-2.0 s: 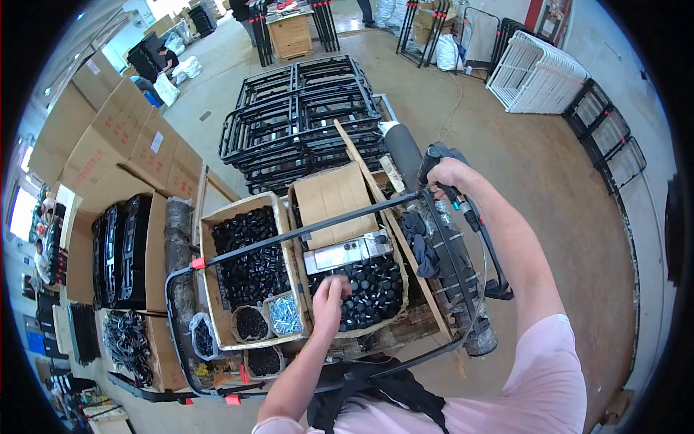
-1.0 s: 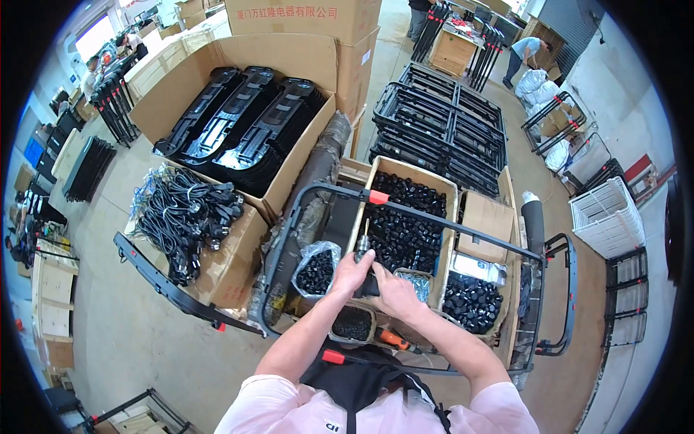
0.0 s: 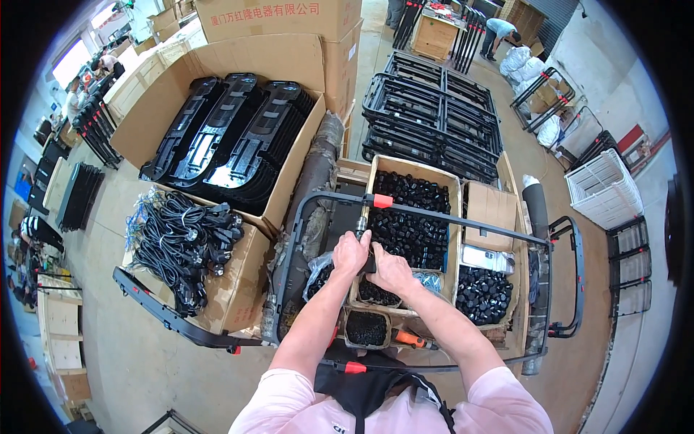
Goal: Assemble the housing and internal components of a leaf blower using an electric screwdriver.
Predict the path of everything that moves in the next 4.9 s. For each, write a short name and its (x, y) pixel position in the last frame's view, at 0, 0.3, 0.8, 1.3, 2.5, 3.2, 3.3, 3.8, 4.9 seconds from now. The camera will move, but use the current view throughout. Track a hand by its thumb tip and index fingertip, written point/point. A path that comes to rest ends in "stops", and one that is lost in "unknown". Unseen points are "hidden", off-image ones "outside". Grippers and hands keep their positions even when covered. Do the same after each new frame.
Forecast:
black pneumatic drill with air hose: (368, 253) (369, 250) (369, 245) (368, 249) (380, 258) (385, 252) (385, 252) (384, 250) (383, 289)
left hand: (369, 233)/(353, 241) (371, 230)/(352, 237) (371, 226)/(353, 233) (371, 232)/(352, 238) (383, 243)/(365, 248) (388, 238)/(369, 240) (388, 237)/(368, 240) (387, 235)/(368, 238) (391, 275)/(379, 280)
right hand: (370, 277)/(377, 245) (371, 274)/(378, 240) (370, 268)/(373, 247) (368, 273)/(372, 255) (380, 283)/(389, 259) (385, 276)/(394, 244) (385, 276)/(394, 244) (384, 273)/(386, 250) (389, 319)/(392, 293)

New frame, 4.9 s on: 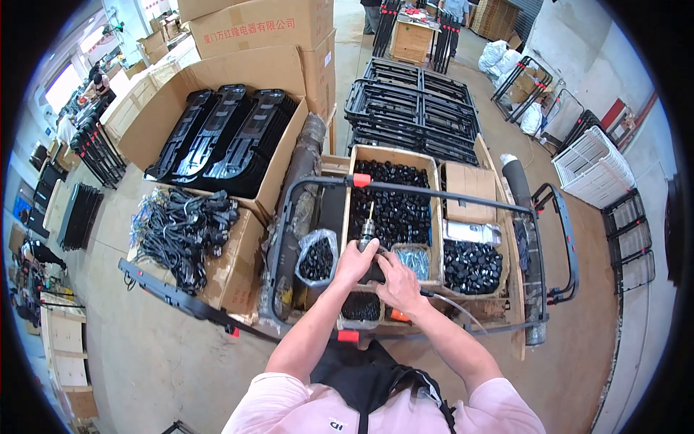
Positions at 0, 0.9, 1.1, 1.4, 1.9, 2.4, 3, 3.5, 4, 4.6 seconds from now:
black pneumatic drill with air hose: (371, 256) (341, 375) (339, 372) (339, 370) (339, 366) (338, 365) (339, 373) (349, 371) stops
left hand: (377, 242)/(367, 251) (340, 361)/(337, 366) (340, 359)/(335, 364) (338, 355)/(333, 361) (340, 350)/(332, 353) (341, 351)/(332, 350) (342, 360)/(335, 361) (353, 358)/(346, 359) stops
right hand: (379, 284)/(379, 258) (344, 395)/(348, 370) (341, 393)/(347, 368) (341, 391)/(348, 366) (342, 388)/(349, 358) (340, 385)/(342, 369) (342, 394)/(346, 375) (354, 392)/(361, 369) (356, 389)/(365, 359) (358, 390)/(358, 371)

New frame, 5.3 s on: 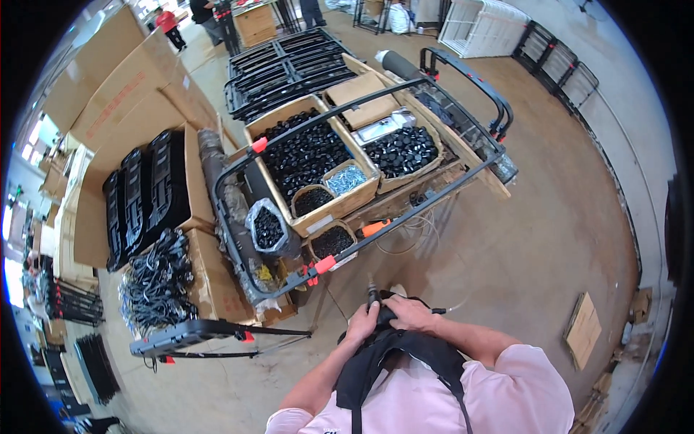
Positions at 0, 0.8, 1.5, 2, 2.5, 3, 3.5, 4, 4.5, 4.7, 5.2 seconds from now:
black pneumatic drill with air hose: (381, 309) (443, 188) hidden hidden (450, 195) stops
black round knob bolt: hidden hidden (400, 138) (407, 79) (415, 79) (418, 81) stops
black round knob bolt: hidden hidden (433, 149) (429, 150) (472, 154) (494, 162) (502, 164) (501, 161) (502, 165) (502, 165) (502, 159)
left hand: (376, 302)/(372, 309) (387, 180)/(383, 174) (404, 142)/(399, 140) (408, 78)/(404, 77) (416, 80)/(415, 77) (420, 82)/(422, 80) (415, 81)/(419, 80) (422, 82)/(422, 80) stops
right hand: (397, 322)/(387, 303) (446, 201)/(449, 186) (436, 158)/(436, 156) (431, 154)/(431, 156) (472, 156)/(471, 154) (494, 166)/(494, 160) (503, 169)/(504, 161) (499, 162)/(503, 161) (499, 165)/(506, 166) (500, 167)/(509, 168) (500, 161)/(504, 161)

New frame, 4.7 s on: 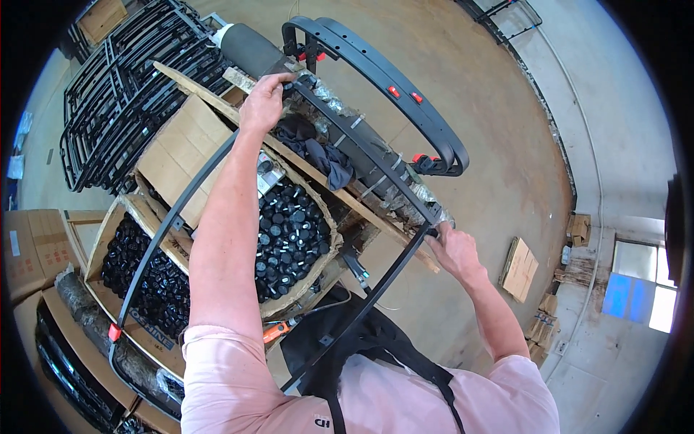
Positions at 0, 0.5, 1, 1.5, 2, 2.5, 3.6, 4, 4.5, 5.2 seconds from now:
left hand: (283, 83)/(293, 77) (292, 85)/(290, 76) (289, 87)/(289, 77) (288, 85)/(289, 76) (289, 84)/(290, 75) (291, 86)/(291, 76) (294, 87)/(295, 74) (297, 90)/(270, 64) (283, 86)/(254, 62) (223, 84)/(207, 91)
right hand: (430, 240)/(442, 233) (431, 234)/(436, 227) (433, 239)/(444, 233) (430, 232)/(439, 221) (428, 231)/(448, 233) (428, 235)/(446, 228) (428, 233)/(442, 232) (427, 224)/(440, 234) (424, 225)/(437, 237) (420, 223)/(431, 235)

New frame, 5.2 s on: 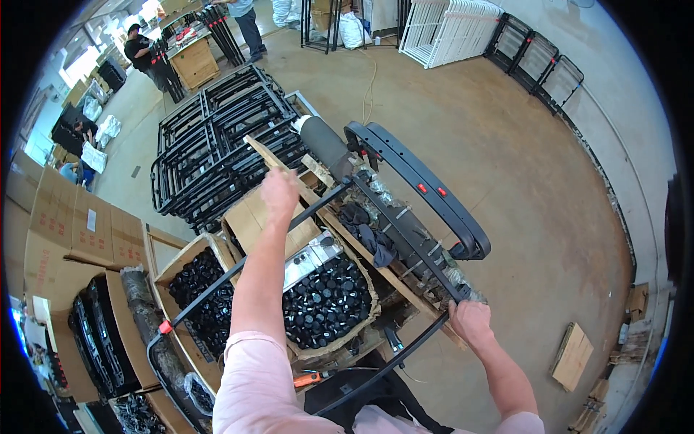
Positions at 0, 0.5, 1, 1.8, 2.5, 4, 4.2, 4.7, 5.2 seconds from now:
left hand: (302, 170)/(289, 172) (359, 186)/(347, 177) (318, 236)/(307, 232) (142, 433)/(144, 433) (140, 432)/(143, 433) outside outside outside outside
right hand: (452, 304)/(463, 315) (453, 305)/(465, 316) (463, 310)/(470, 296) (439, 316)/(459, 318) (336, 367)/(354, 348) (170, 354)/(174, 369) outside outside outside

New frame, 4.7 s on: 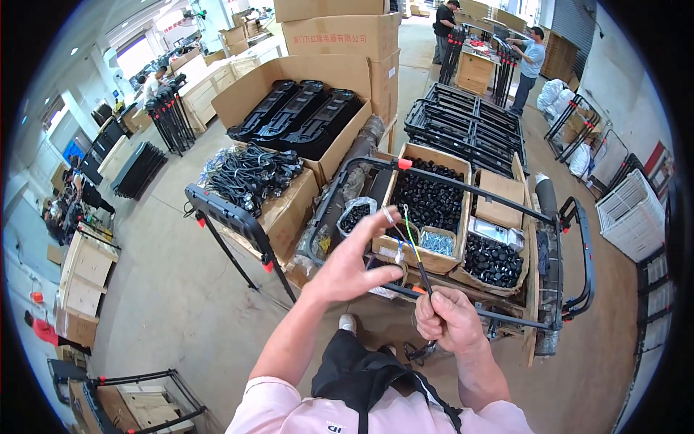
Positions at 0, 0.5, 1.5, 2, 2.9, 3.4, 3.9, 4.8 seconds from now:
black power cord with colored wire ends: (429, 298) (400, 305) (336, 315) (337, 312) (333, 306) (325, 307) (315, 296) (324, 281)
left hand: (396, 268)/(393, 213) (361, 248)/(376, 244) (326, 286)/(331, 288) (328, 284)/(334, 287) (329, 281)/(334, 287) (319, 310)/(330, 315) (308, 307)/(315, 311) (317, 292)/(321, 297)
right hand: (438, 294)/(432, 318) (412, 309)/(408, 331) (340, 320)/(341, 328) (342, 319)/(341, 327) (336, 309)/(334, 319) (329, 292)/(321, 299) (346, 265)/(360, 272) (344, 228)/(338, 235)

